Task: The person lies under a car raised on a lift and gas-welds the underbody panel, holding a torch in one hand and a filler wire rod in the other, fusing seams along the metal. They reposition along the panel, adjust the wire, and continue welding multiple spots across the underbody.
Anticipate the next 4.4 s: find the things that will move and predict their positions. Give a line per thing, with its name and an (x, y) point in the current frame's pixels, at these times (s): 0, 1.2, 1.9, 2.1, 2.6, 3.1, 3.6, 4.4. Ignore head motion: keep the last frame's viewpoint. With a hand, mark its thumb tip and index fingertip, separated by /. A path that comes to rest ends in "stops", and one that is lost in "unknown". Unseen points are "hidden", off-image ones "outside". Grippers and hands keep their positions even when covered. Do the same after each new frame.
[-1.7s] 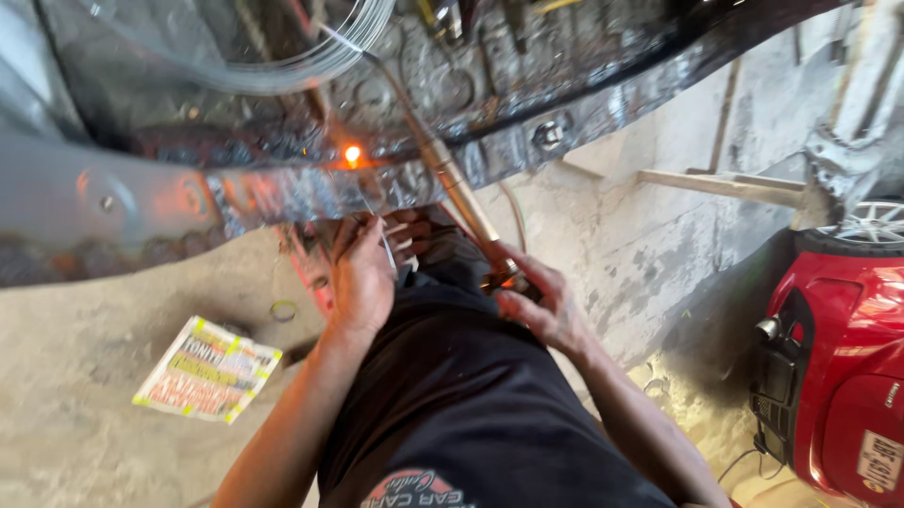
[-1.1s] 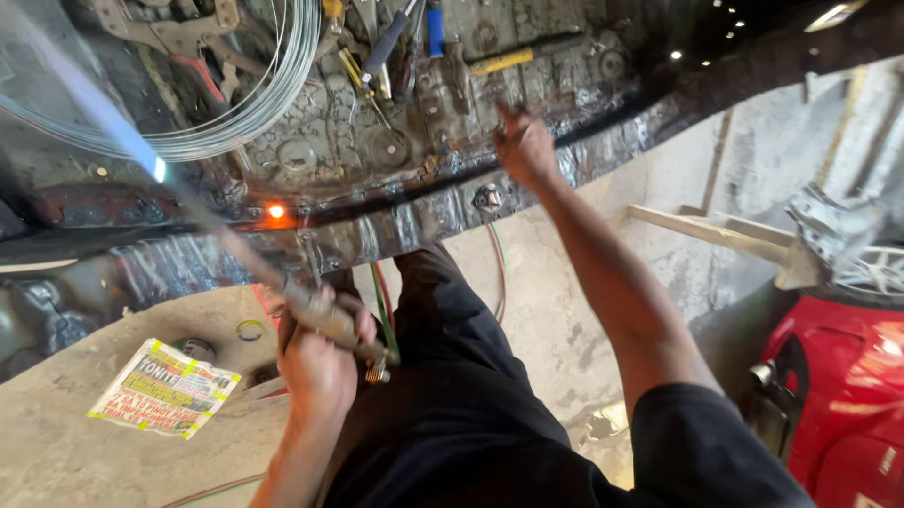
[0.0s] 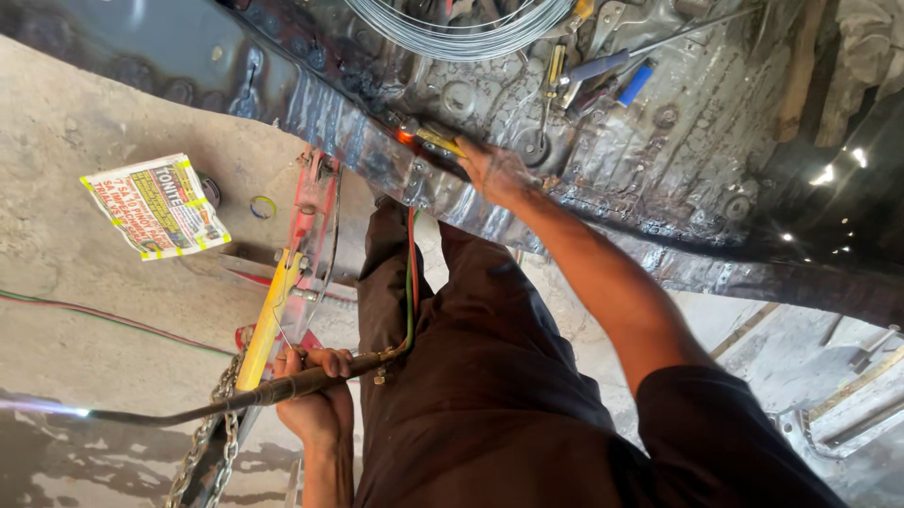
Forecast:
brass gas welding torch: (261, 395) (323, 370) (484, 198) (518, 226) (545, 305) (508, 293) (482, 278) (423, 251)
thin bent filler wire: (280, 333) (344, 286) (406, 262) (422, 255) (458, 241) (402, 179) (382, 167) (383, 161)
yellow-handled hammer: (441, 143) (642, 167) (706, 192) (706, 192) (706, 192) (706, 192) hidden hidden
left hand: (282, 354)/(301, 357) (349, 315)/(360, 322) (495, 224)/(502, 223) (519, 247)/(526, 260) (431, 256)/(433, 261) (359, 198)/(358, 203) (332, 191)/(335, 193) (330, 187)/(336, 187)
right hand: (454, 163)/(453, 134) (640, 185)/(646, 164) (500, 339)/(500, 272) (476, 360)/(512, 297) (460, 430)/(516, 384) (455, 413)/(494, 368) (429, 388)/(469, 351) (368, 329)/(411, 303)

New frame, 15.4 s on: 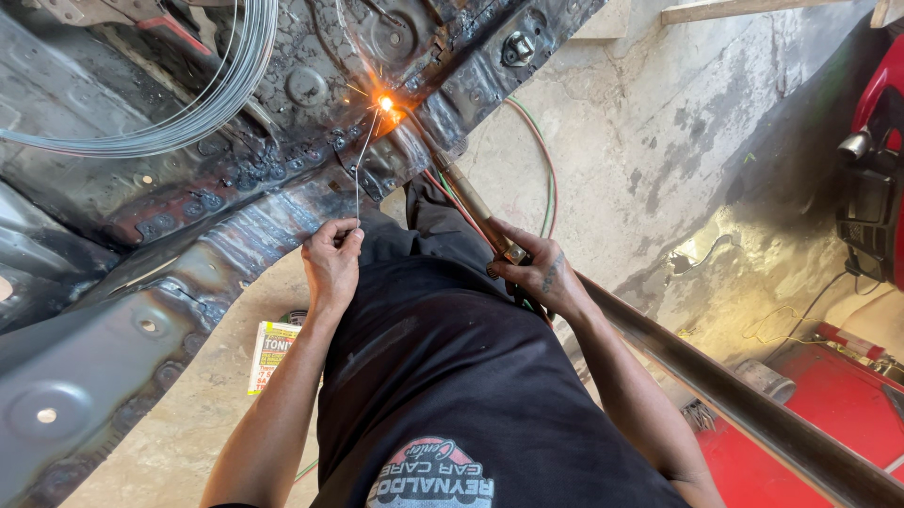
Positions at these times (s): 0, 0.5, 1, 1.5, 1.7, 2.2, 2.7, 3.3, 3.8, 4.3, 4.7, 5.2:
brass gas welding torch: (455, 178) (454, 174) (455, 172) (455, 172) (455, 172) (455, 172) (456, 173) (455, 170) (454, 159) (453, 158) stops
thin bent filler wire: (357, 168) (358, 166) (358, 164) (358, 164) (352, 164) (353, 165) (349, 181) (349, 174) (352, 160) (352, 157) (354, 151) (355, 148)
left hand: (358, 230)/(356, 223) (359, 229)/(358, 223) (359, 226)/(358, 221) (361, 228)/(359, 221) (359, 230)/(357, 221) (353, 238)/(354, 234) (347, 251)/(345, 251) (350, 253)/(349, 249) (352, 240)/(351, 235) (353, 237)/(351, 231) (355, 231)/(353, 226) (357, 227)/(355, 222)
right hand: (492, 270)/(493, 217) (491, 266)/(492, 213) (491, 264)/(492, 212) (490, 265)/(491, 213) (491, 266)/(491, 213) (491, 265)/(492, 213) (491, 264)/(491, 212) (490, 263)/(491, 210) (491, 253)/(491, 200) stops

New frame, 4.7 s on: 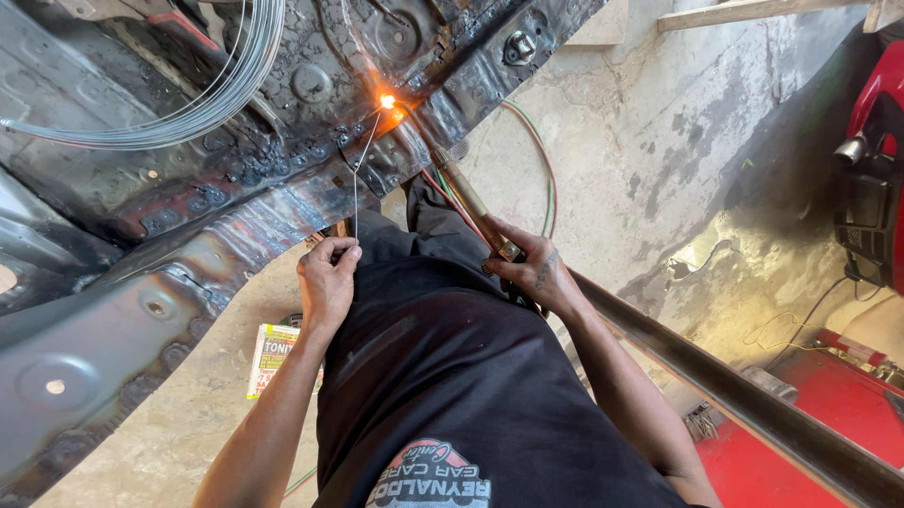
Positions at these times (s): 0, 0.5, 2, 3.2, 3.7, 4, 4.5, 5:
left hand: (356, 248)/(355, 243) (358, 244)/(357, 239) (365, 237)/(363, 232) (363, 236)/(361, 231) (361, 234)/(359, 229) stops

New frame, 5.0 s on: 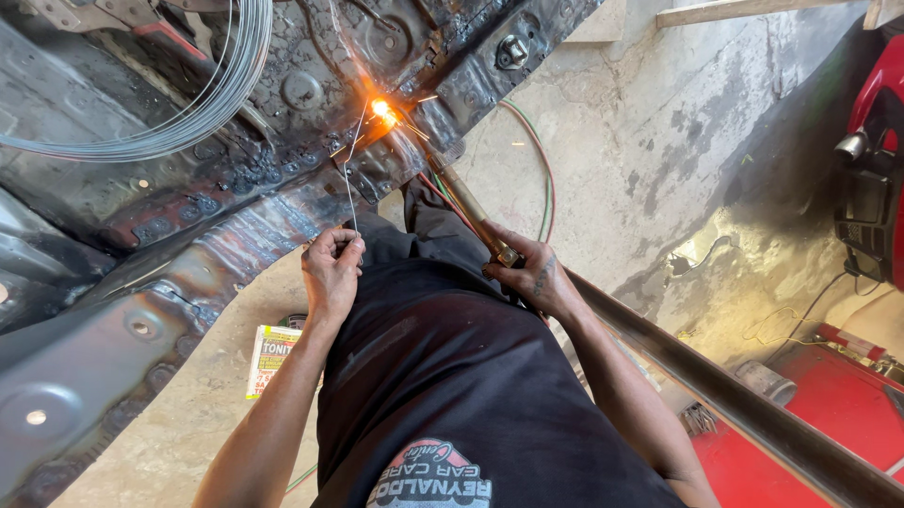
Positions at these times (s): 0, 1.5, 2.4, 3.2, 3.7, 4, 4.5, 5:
brass gas welding torch: (449, 181) (312, 167) (429, 360) (461, 388) (449, 385) (444, 387) (439, 381) (444, 387)
thin bent filler wire: (346, 168) (292, 241) (421, 415) (491, 432) (475, 431) (471, 434) (462, 428) (469, 436)
yellow-handled hammer: hidden outside (395, 102) (376, 89) (353, 92) (345, 106) (371, 80) (375, 72)
left hand: (359, 240)/(358, 237) (420, 247)/(412, 234) (503, 348)/(489, 345) (526, 351)/(512, 355) (511, 353)/(502, 356) (507, 354)/(497, 358) (499, 352)/(497, 353) (505, 356)/(497, 359)
right hand: (487, 272)/(487, 221) outside (430, 95)/(396, 83) (406, 74)/(371, 68) (384, 81)/(347, 74) (381, 97)/(350, 88) (401, 69)/(371, 58) (408, 58)/(374, 47)

